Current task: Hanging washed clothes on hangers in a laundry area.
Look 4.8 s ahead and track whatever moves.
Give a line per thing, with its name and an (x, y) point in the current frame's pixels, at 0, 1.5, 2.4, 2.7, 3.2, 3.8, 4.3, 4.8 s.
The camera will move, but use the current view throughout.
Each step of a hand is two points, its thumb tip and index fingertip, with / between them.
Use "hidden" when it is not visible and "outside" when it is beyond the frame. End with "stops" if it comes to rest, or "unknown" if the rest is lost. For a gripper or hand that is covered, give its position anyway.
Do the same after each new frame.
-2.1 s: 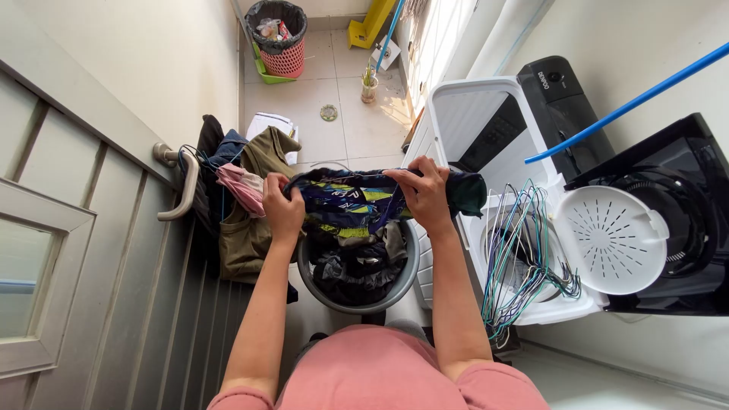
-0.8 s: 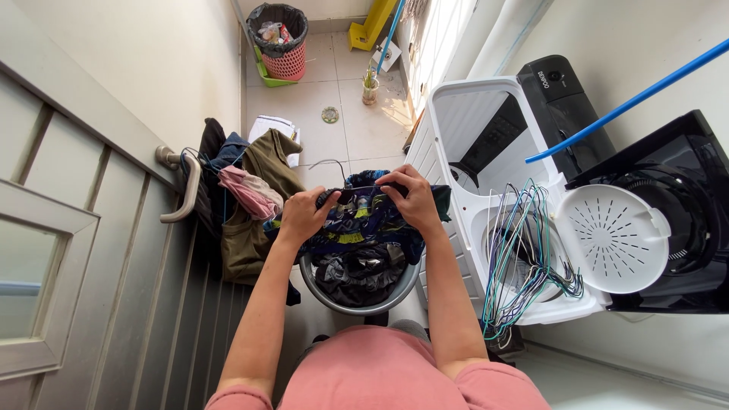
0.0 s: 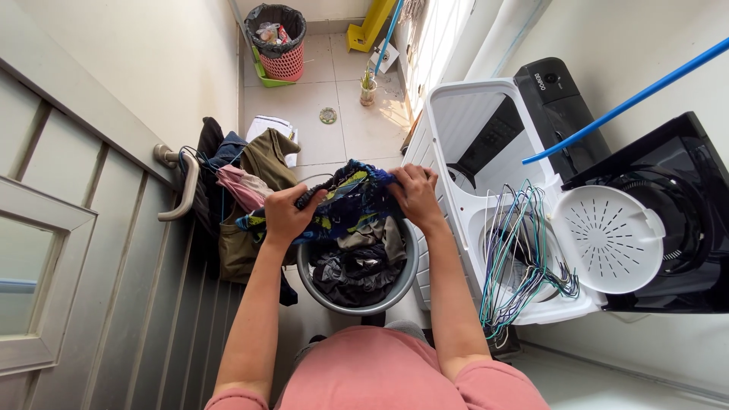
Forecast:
blue and yellow patterned shorts: (351, 203) (366, 221) (334, 220) (338, 224) (329, 211) (286, 222) stops
gray wire hanger: (330, 182) (365, 172) (312, 176) (324, 166) (301, 156) (219, 170) (225, 173) (228, 170)
left hand: (327, 190)/(302, 200) (346, 211)/(325, 218) (308, 203)/(295, 217) (306, 200)/(290, 204) (292, 201)/(282, 208) (241, 217)/(232, 223) (264, 226)/(227, 215) (272, 229)/(234, 212)
right hand: (389, 184)/(390, 175) (389, 179)/(393, 188) (311, 186)/(319, 184) (319, 177)/(328, 175) (298, 166)/(306, 166) (225, 181)/(230, 175) stops

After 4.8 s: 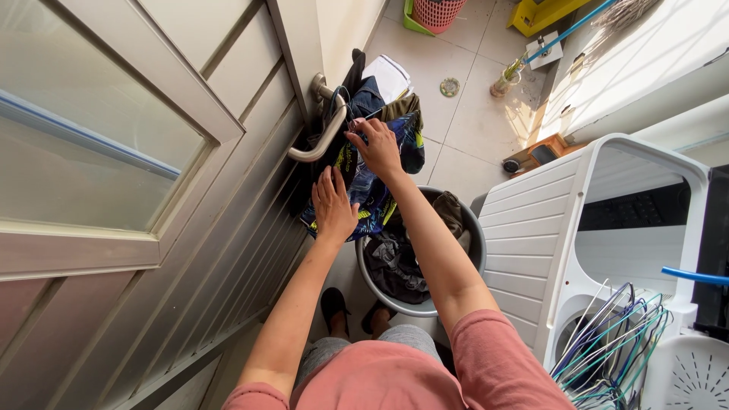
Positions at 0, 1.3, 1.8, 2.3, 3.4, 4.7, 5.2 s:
blue and yellow patterned shorts: (364, 184) (339, 177) stops
gray wire hanger: (347, 117) (324, 123) stops
dark olive trousers: (447, 214) (447, 214) (435, 214) (447, 220) (470, 271) (456, 301) (479, 344)
left hand: (358, 203)/(333, 167) (407, 254)/(413, 228) (400, 253)/(396, 232) (417, 233)/(403, 242) (412, 285)/(417, 270) (408, 232)/(383, 208) (479, 276)/(490, 253)
right hand: (348, 135)/(353, 127) (421, 251)/(426, 236) (414, 243)/(416, 237) (427, 251)/(426, 252) (492, 256)/(481, 249) (508, 257)/(509, 251) (491, 278)/(496, 264)

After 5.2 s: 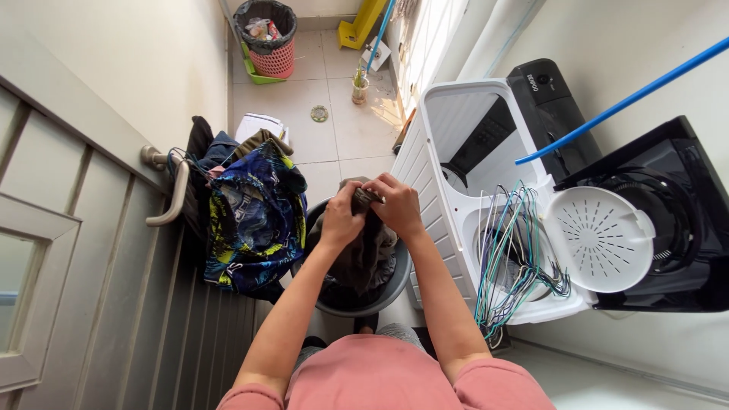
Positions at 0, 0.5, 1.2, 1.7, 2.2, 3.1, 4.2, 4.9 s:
dark olive trousers: (361, 239) (367, 229) (367, 227) (372, 236) (398, 240) (413, 249) (409, 247) (407, 247)
left hand: (365, 205)/(359, 183) (340, 193)/(345, 177) (326, 187)/(331, 166) (356, 189)/(363, 186) (425, 218)/(432, 212) (450, 241)/(457, 230) (437, 232)/(443, 222) (433, 231)/(439, 221)
right hand: (371, 200)/(365, 187) (396, 189)/(394, 175) (411, 181)/(411, 173) (402, 210)/(411, 202) (524, 243)/(523, 245) (529, 280)/(517, 284) (548, 269)/(545, 258) (532, 270)/(537, 266)

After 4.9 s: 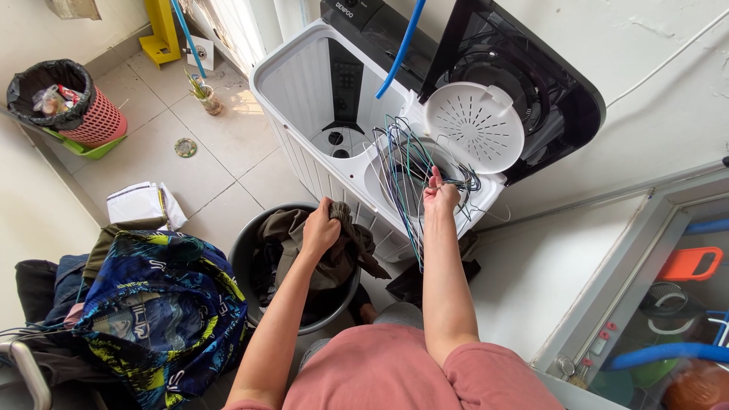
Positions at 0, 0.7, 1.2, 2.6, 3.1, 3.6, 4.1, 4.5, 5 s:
dark olive trousers: (321, 248) (317, 251) (326, 248) (295, 251) (265, 279) (272, 285) (271, 292) (276, 300) (277, 281)
teal wire hanger: (421, 188) (413, 170) (410, 175) (335, 173) (318, 244) (332, 257) (323, 265) (320, 268) (310, 230)
left hand: (332, 220)/(332, 206) (353, 234)/(381, 200) (374, 233)/(394, 220) (250, 228)/(250, 213) (203, 260)/(189, 252) (220, 263)/(205, 252) (217, 265)/(202, 259) (253, 264)/(247, 249) (223, 285)/(209, 282)
right hand: (442, 185)/(444, 179) (429, 169)/(431, 177) (427, 172)/(429, 175) (339, 180)/(349, 184) (307, 234)/(317, 229) (299, 251)/(310, 249) (295, 257)/(319, 260) (255, 279)/(252, 238) (283, 237)/(285, 224)

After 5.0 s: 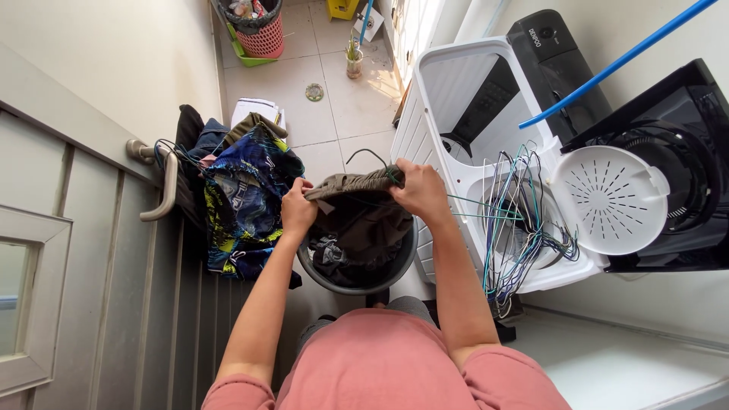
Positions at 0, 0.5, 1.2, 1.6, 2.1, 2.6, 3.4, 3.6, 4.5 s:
dark olive trousers: (359, 216) (358, 214) (341, 212) (342, 205) (321, 205) (319, 204) (324, 200) (327, 198) (347, 192)
teal wire hanger: (416, 191) (416, 174) (378, 165) (374, 171) (354, 177) (349, 173) (335, 180) (327, 169) (334, 135)
left hand: (313, 194)/(306, 185) (355, 253)/(354, 216) (332, 155)/(314, 186) (325, 153)/(310, 181) (290, 155)/(281, 185) (288, 156)/(286, 186) (300, 166)/(273, 183) (303, 157)/(276, 180) (328, 155)/(312, 171)
right hand: (391, 182)/(398, 175) (390, 167)/(396, 163) (471, 154)/(472, 149) (353, 203)/(354, 181) (360, 173)/(356, 173) (353, 194)/(349, 174) (426, 166)/(416, 158) (419, 163)/(413, 157) (367, 248)/(367, 228)

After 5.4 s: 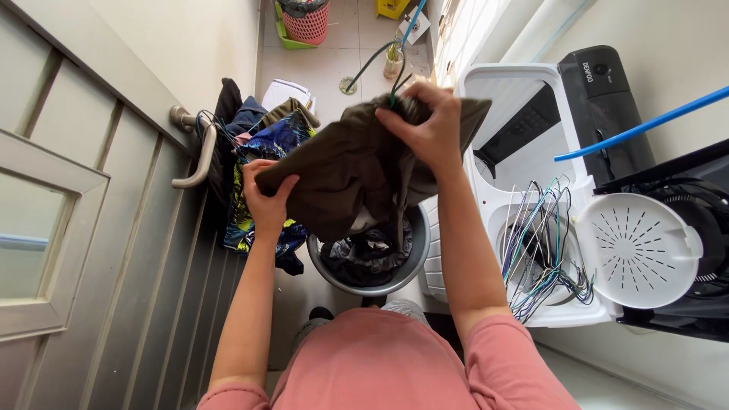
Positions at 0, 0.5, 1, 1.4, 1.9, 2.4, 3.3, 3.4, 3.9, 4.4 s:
dark olive trousers: (364, 165) (344, 156) (311, 196) (296, 203) (299, 204) (300, 210) (278, 187) stops
teal wire hanger: (393, 100) (377, 39) (303, 128) (239, 146) (248, 152) (250, 153) (202, 170) stops
left hand: (299, 175)/(270, 166) (296, 207)/(290, 202) (297, 272)/(277, 259) (249, 239)/(216, 238) (238, 238)/(240, 247) (273, 240)/(258, 252) (365, 221)/(368, 199) (367, 227)/(371, 205) (357, 241)/(362, 214) (370, 231)/(362, 225)
right hand: (379, 110)/(401, 104) (356, 63)/(379, 53) (287, 139)/(303, 136) (235, 154)/(259, 150) (240, 159)/(266, 154) (246, 162)/(259, 136) (381, 209)/(386, 206) (387, 218)/(392, 216) (377, 238)/(386, 239) (378, 244)/(384, 243)

